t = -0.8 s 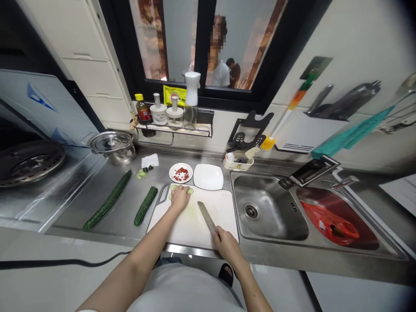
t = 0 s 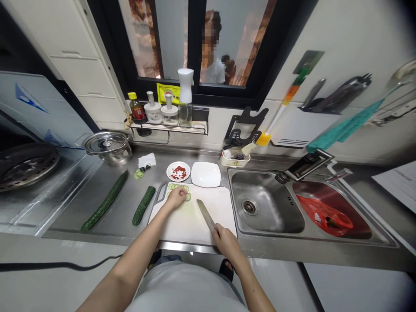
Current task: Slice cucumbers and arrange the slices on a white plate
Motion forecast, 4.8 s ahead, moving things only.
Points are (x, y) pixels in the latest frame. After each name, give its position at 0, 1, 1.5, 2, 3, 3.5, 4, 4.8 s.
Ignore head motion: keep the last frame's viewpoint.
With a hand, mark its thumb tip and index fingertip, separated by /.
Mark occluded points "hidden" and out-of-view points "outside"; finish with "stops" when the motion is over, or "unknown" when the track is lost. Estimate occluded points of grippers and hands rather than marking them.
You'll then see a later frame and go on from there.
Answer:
kitchen knife with black handle: (207, 218) (197, 225) (196, 225) (196, 224) (195, 224) (195, 223) (195, 226) (198, 230)
round cucumber slice: (188, 197) (183, 209) stops
left hand: (184, 197)/(186, 194) (178, 205)/(179, 204) stops
right hand: (214, 229)/(214, 233) (209, 235)/(207, 237) (209, 240)/(204, 238) (207, 237)/(203, 234) (206, 238)/(202, 234) (204, 236)/(200, 232) (206, 238)/(202, 234) (212, 243)/(207, 241)

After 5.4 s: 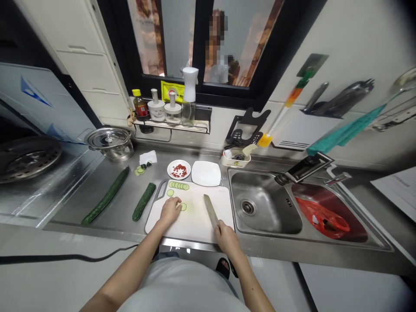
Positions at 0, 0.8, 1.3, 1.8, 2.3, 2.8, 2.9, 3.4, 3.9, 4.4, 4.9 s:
round cucumber slice: (183, 206) (184, 207) (184, 206) (184, 207) (175, 199) (170, 196) (170, 195) hidden hidden hidden hidden
left hand: (179, 205)/(180, 202) (181, 205)/(181, 202) (181, 205)/(182, 203) (181, 204)/(183, 205) (172, 196)/(175, 196) (167, 192)/(168, 191) (167, 193)/(168, 192) (172, 192)/(172, 191) (185, 187)/(186, 183) (184, 187)/(186, 184) (184, 187)/(186, 187)

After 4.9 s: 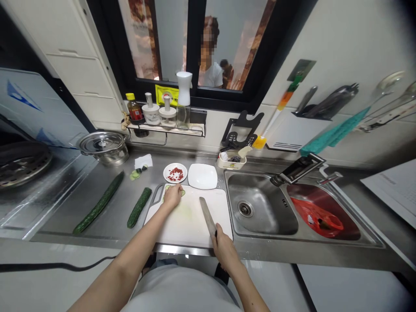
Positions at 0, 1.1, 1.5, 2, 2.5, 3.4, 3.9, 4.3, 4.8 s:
kitchen knife with black handle: (209, 219) (197, 225) (196, 225) (195, 224) (194, 221) (193, 222) (193, 219) stops
round cucumber slice: (183, 192) (180, 205) stops
left hand: (180, 191)/(182, 190) (175, 203)/(178, 201) stops
right hand: (215, 235)/(216, 226) (207, 240)/(208, 243) (205, 240)/(207, 243) (205, 240)/(206, 240) (202, 234)/(204, 235) (203, 234)/(203, 235) (203, 228)/(205, 230) (206, 227)/(206, 227) (206, 227)/(207, 227)

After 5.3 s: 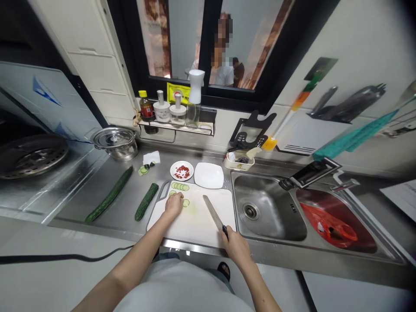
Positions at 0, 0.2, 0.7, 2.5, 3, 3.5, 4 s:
round cucumber slice: (186, 203) (187, 203) (181, 203) hidden (169, 200) stops
round cucumber slice: (186, 188) (186, 188) (186, 188) (186, 189) (190, 203) stops
left hand: (181, 200)/(183, 198) (184, 201)/(184, 200) (178, 202)/(178, 202) (184, 189)/(185, 187) (186, 201)/(188, 200) stops

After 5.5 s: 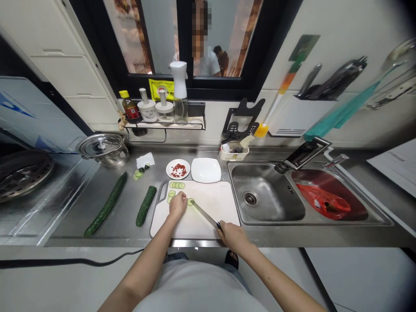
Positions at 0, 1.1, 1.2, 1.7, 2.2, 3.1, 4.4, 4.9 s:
kitchen knife with black handle: (207, 217) (206, 215) (205, 215) (206, 211) (206, 210) (217, 210) (216, 206) (216, 206)
round cucumber slice: (190, 202) (190, 202) (190, 202) (190, 202) (190, 202) (190, 202) (173, 204) (172, 204)
left hand: (185, 198)/(185, 197) (185, 199)/(185, 197) (185, 199)/(185, 197) (185, 199)/(185, 197) (185, 198)/(185, 197) (186, 199)/(186, 197) (169, 203)/(171, 202) (168, 203)/(170, 202)
right hand: (218, 228)/(220, 229) (217, 226)/(218, 226) (216, 225)/(217, 225) (217, 219)/(219, 219) (217, 218)/(219, 217) (223, 223)/(225, 226) (222, 217)/(226, 220) (223, 217)/(226, 220)

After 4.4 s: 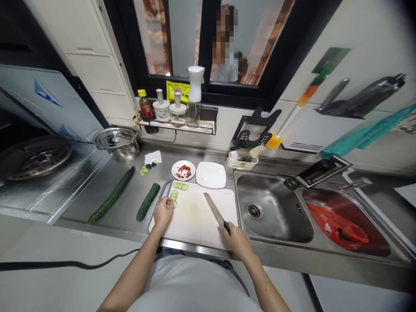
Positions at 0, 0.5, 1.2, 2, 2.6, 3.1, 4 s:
kitchen knife with black handle: (216, 213) (217, 213) (217, 213) (217, 213) (213, 220) (208, 226) (207, 225)
round cucumber slice: (185, 186) (185, 186) (186, 187) (190, 204) stops
left hand: (171, 203)/(172, 202) (169, 203)/(171, 202) (185, 188)/(184, 185) (189, 200)/(192, 200) stops
right hand: (222, 225)/(225, 229) (223, 226)/(225, 230) (223, 226)/(225, 229) (223, 225)/(225, 229) (221, 233)/(222, 237) (218, 241)/(220, 245) (216, 237)/(218, 240)

